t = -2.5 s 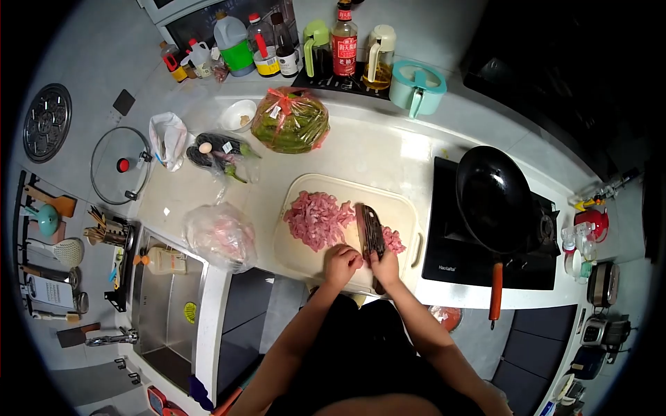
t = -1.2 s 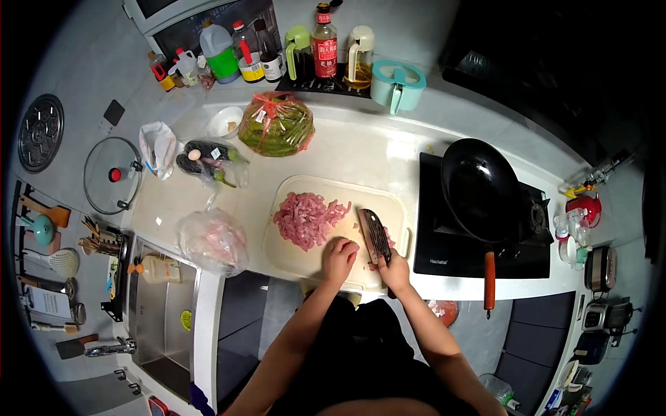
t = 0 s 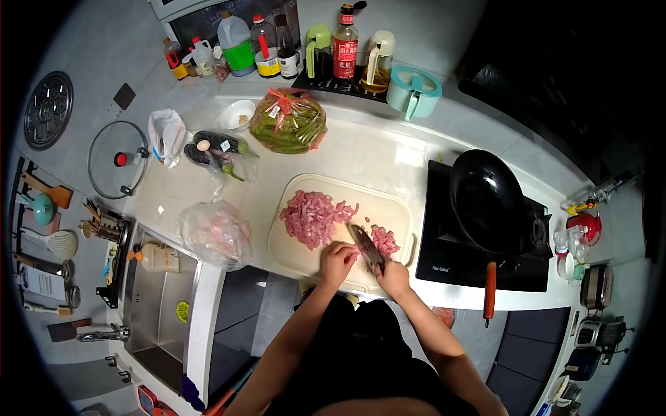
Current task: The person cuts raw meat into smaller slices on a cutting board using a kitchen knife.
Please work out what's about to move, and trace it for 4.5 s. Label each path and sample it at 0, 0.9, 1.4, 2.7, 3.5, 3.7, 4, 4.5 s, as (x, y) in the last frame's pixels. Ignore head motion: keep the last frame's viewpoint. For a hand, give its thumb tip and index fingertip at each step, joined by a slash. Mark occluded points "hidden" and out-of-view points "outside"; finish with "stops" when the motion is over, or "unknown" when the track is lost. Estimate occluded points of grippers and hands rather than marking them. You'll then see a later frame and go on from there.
kitchen knife with dark patterned blade: (366, 248) (368, 241) (351, 244) (358, 252) (354, 258) (352, 256) (363, 237) (376, 245)
left hand: (355, 254)/(353, 252) (348, 250)/(347, 248) (349, 254)/(348, 252) (348, 260)/(346, 257) (347, 261)/(345, 258) (347, 261)/(346, 259) (345, 261)/(346, 259) (334, 253)/(333, 249)
right hand: (376, 266)/(384, 261) (374, 262)/(381, 254) (361, 260)/(368, 257) (371, 271)/(379, 265) (368, 276)/(376, 273) (365, 274)/(372, 272) (365, 257)/(371, 254) (386, 263)/(391, 256)

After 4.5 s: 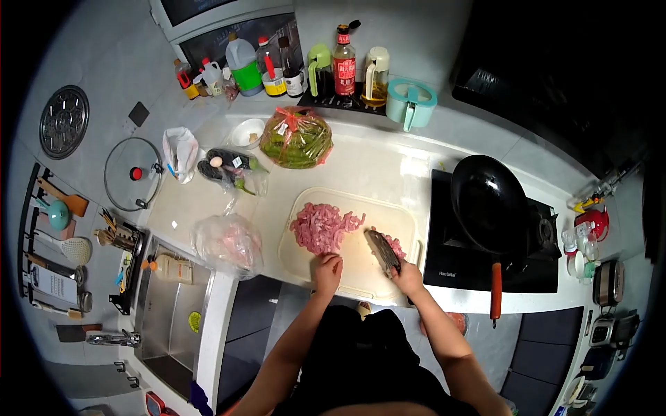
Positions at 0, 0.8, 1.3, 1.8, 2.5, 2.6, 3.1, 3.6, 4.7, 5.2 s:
kitchen knife with dark patterned blade: (382, 252) (387, 243) (384, 251) (379, 252) (381, 242) (375, 250) (376, 236) (371, 256) (375, 241) (367, 260)
loose bunch of pink raw meat strips: (352, 222) (354, 252) (366, 256) (370, 260) (367, 259) (366, 259) (365, 259) (364, 261) (362, 263) (360, 264)
left hand: (341, 260)/(340, 257) (360, 262)/(365, 257) (366, 255)/(366, 251) (368, 257)/(366, 256) (366, 262)/(365, 257) (365, 261)/(364, 257) (366, 261)/(366, 257) (365, 262)/(364, 260) (364, 263)/(362, 260) (360, 264)/(358, 263)
right hand: (392, 268)/(397, 262) (390, 264)/(389, 263) (389, 271)/(393, 268) (391, 272)/(397, 269) (387, 260)/(392, 257) (387, 269)/(395, 267) (380, 254)/(385, 249) (383, 273)/(391, 273) (376, 257)/(382, 258) (380, 278)/(389, 277)

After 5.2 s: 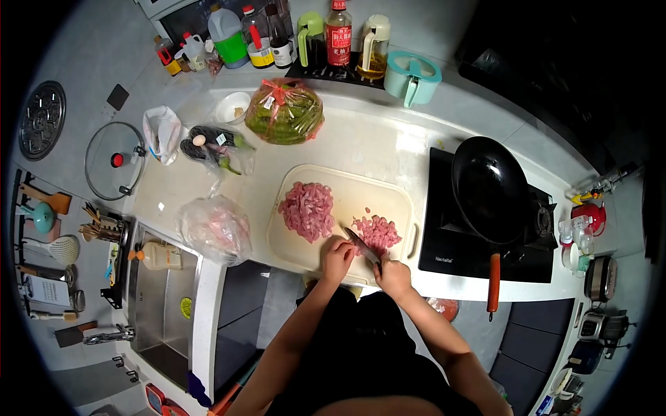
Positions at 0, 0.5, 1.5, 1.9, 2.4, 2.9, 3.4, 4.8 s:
kitchen knife with dark patterned blade: (361, 245) (366, 223) (366, 232) (355, 245) (363, 231) (349, 241) (362, 228) (371, 238)
left hand: (353, 249)/(351, 248) (353, 251)/(353, 247) (349, 249)/(349, 247) (350, 251)/(348, 250) (345, 250)/(345, 248) (347, 251)/(345, 249) (350, 253)/(348, 250) (331, 246)/(334, 241)
right hand: (375, 265)/(384, 265) (367, 241)/(372, 249) (372, 251)/(379, 251) (369, 263)/(378, 262) (369, 251)/(374, 252) (362, 260)/(369, 258) (367, 248)/(372, 247) (380, 257)/(386, 255)

